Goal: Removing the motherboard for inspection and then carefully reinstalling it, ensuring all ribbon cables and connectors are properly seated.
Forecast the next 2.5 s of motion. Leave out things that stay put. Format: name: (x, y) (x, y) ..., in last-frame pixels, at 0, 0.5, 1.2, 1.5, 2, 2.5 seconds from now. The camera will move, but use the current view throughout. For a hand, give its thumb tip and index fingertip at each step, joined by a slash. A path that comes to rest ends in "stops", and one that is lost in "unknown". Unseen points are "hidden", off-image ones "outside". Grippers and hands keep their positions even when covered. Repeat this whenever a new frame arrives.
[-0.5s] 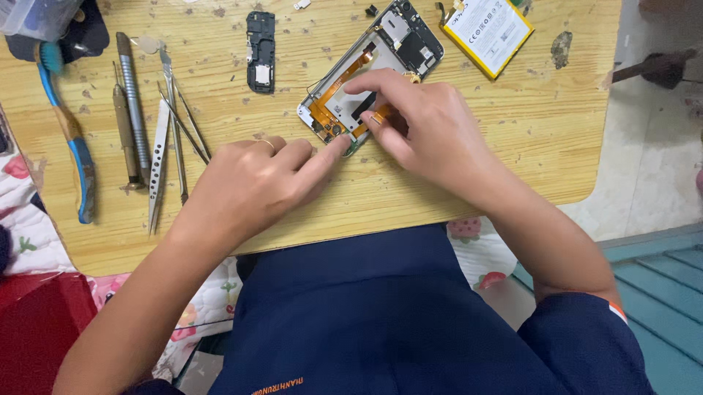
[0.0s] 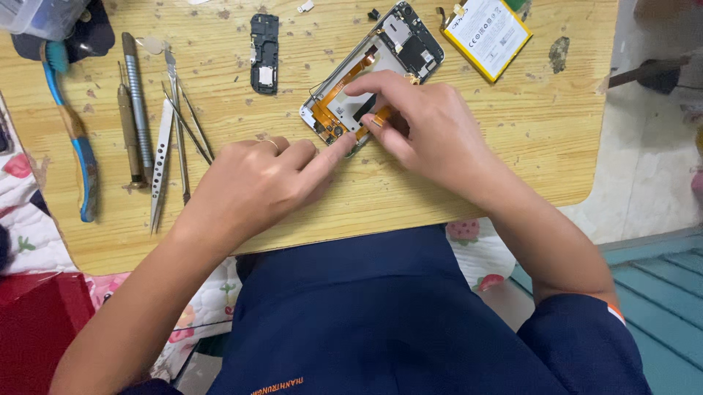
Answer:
left hand: (284, 150)/(346, 139) (297, 160)/(341, 141) (286, 157)/(340, 143) (321, 172)/(354, 152) (309, 164)/(327, 148) (258, 103)/(254, 49)
right hand: (373, 120)/(352, 93) (370, 119)/(351, 94) (367, 119)/(349, 93) (362, 113)/(345, 90) (360, 131)/(349, 98) (359, 162)/(336, 53)

